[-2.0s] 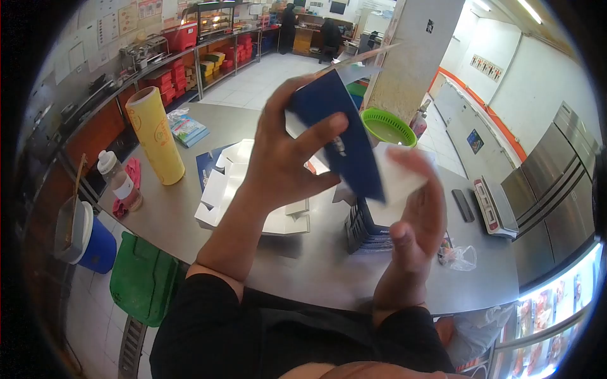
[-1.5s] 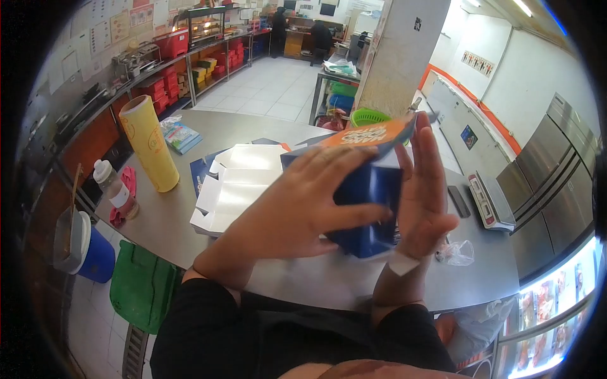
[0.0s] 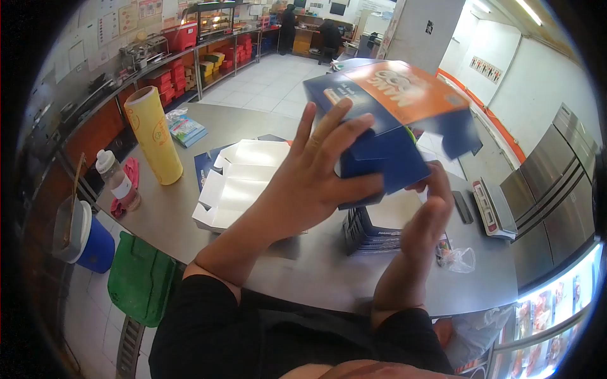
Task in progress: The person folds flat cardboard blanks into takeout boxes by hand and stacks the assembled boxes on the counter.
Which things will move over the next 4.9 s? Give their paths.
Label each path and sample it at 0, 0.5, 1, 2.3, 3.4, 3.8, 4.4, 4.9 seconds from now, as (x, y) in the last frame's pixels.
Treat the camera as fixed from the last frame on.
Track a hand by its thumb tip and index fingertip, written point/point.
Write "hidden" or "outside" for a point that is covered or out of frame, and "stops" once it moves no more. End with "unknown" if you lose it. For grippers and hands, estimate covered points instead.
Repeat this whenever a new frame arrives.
blue and orange takeout box: (394, 128) (414, 187) (428, 186) (401, 200) (411, 207) stops
blue and orange takeout box: (245, 180) (245, 180) (245, 180) (245, 180) (245, 180) (245, 180) (264, 192) (268, 161)
left hand: (352, 186)/(374, 183) (345, 244)/(375, 237) (383, 233)/(409, 228) (390, 249)/(399, 247) (387, 253)/(404, 225) (383, 253)/(399, 224) (265, 231)/(269, 218) (249, 166)/(255, 155)
right hand: (414, 183)/(407, 176) (389, 209)/(410, 216) (420, 204)/(410, 192) (381, 210)/(388, 201) (433, 186)/(426, 183) (429, 191)/(424, 188) (446, 185)/(448, 169) (381, 217)/(381, 208)

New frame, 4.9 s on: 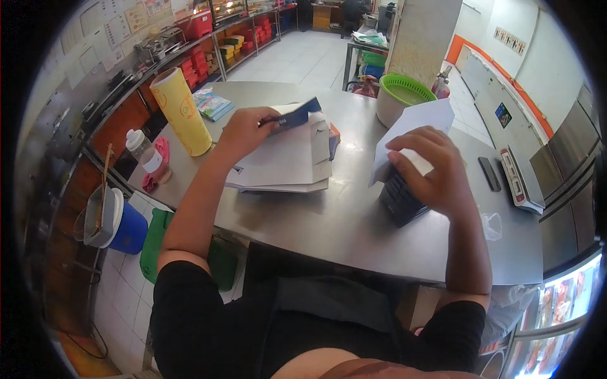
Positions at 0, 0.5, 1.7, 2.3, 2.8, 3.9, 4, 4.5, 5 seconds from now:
blue and orange takeout box: (289, 116) (303, 75) (345, 96) (319, 80) (373, 52) (319, 41) (312, 39) (325, 44) (364, 89)
left hand: (273, 125)/(278, 114) (216, 96)/(273, 55) (344, 94)/(328, 63) (318, 90)/(326, 67) (325, 111)/(310, 71) (240, 55)/(224, 44) (246, 58)/(212, 45) (318, 102)/(254, 15) (328, 150)/(349, 80)
right hand: (395, 156)/(395, 148) (329, 146)/(334, 69) (376, 145)/(384, 107) (326, 128)/(356, 72) (379, 16)/(383, 12) (390, 48)/(358, 63) (373, 55)/(351, 75) (445, 81)/(349, 77) (382, 19)/(327, 3)

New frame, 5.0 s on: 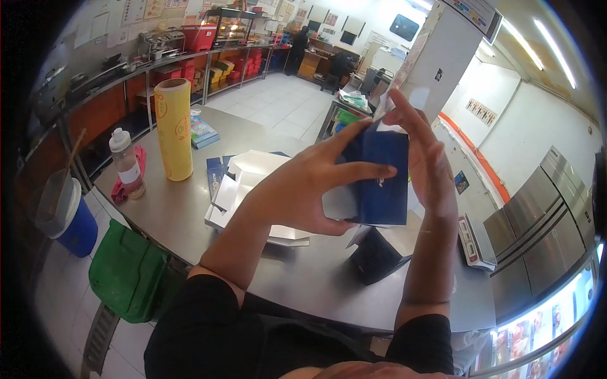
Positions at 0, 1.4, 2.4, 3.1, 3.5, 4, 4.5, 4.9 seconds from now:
blue and orange takeout box: (389, 239) (389, 239) (389, 239) (389, 239) (389, 239) (389, 239) (407, 237) hidden
blue and orange takeout box: (379, 171) (363, 139) (376, 111) (386, 183) (393, 157) (483, 185) (425, 210) (409, 214)
left hand: (348, 221)/(392, 173) (355, 186)/(371, 151) (350, 169)/(366, 146) (362, 230)/(385, 209) (364, 206)/(386, 189) (398, 280)/(422, 268) (386, 262)/(404, 251) (395, 259)/(406, 251)
right hand: (449, 150)/(389, 96) (382, 160)/(371, 148) (372, 164)/(387, 174) (401, 176)/(413, 183) (397, 181)/(396, 190) (490, 206)/(507, 185) (416, 217)/(424, 203) (391, 233)/(399, 225)

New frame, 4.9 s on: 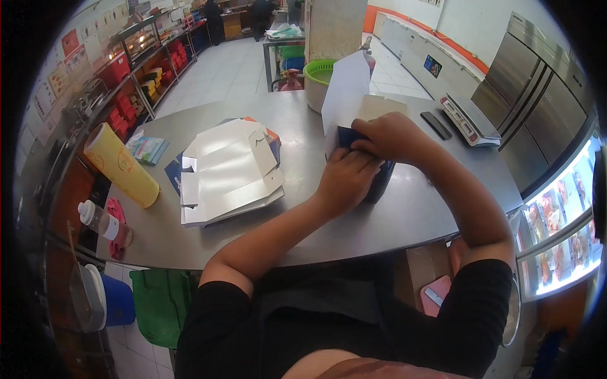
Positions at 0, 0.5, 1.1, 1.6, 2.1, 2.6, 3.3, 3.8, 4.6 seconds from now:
stack of nested blue takeout boxes: (379, 182) (379, 182) (379, 182) (379, 182) (379, 182) (379, 182) (370, 173) (375, 171) (371, 166)
left hand: (374, 171)/(383, 159) (370, 168)/(375, 164) (368, 166)/(369, 160) (367, 164)/(366, 161) (356, 160)/(359, 155) (365, 159)/(365, 153) (366, 166)/(354, 154) (346, 137)/(342, 125) (331, 122)/(331, 107)
right hand: (358, 145)/(364, 132) (351, 134)/(361, 130) (363, 145)/(368, 133) (359, 142)/(367, 135) (359, 134)/(368, 129) (351, 134)/(361, 127) (363, 140)/(369, 133) (393, 110)/(386, 108) (412, 122)/(382, 122)

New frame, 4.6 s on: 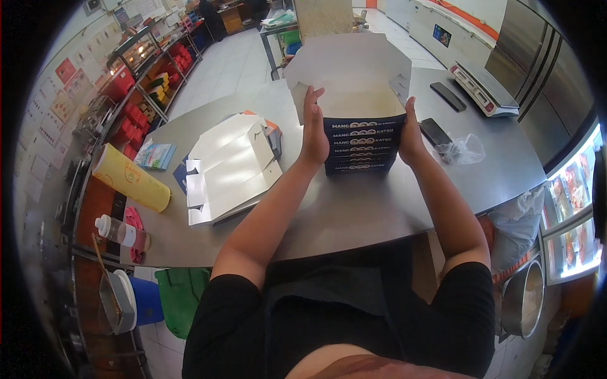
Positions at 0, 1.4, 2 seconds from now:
blue and orange takeout box: (360, 102) (331, 107) (331, 107)
flat cardboard box blank: (230, 168) (225, 166) (214, 136)
stack of nested blue takeout boxes: (361, 152) (345, 155) (345, 155)
left hand: (316, 108)/(318, 90) (238, 189)/(237, 179) (207, 157)/(208, 149)
right hand: (412, 96)/(380, 99) (419, 77)/(398, 52) (371, 93)/(346, 99)

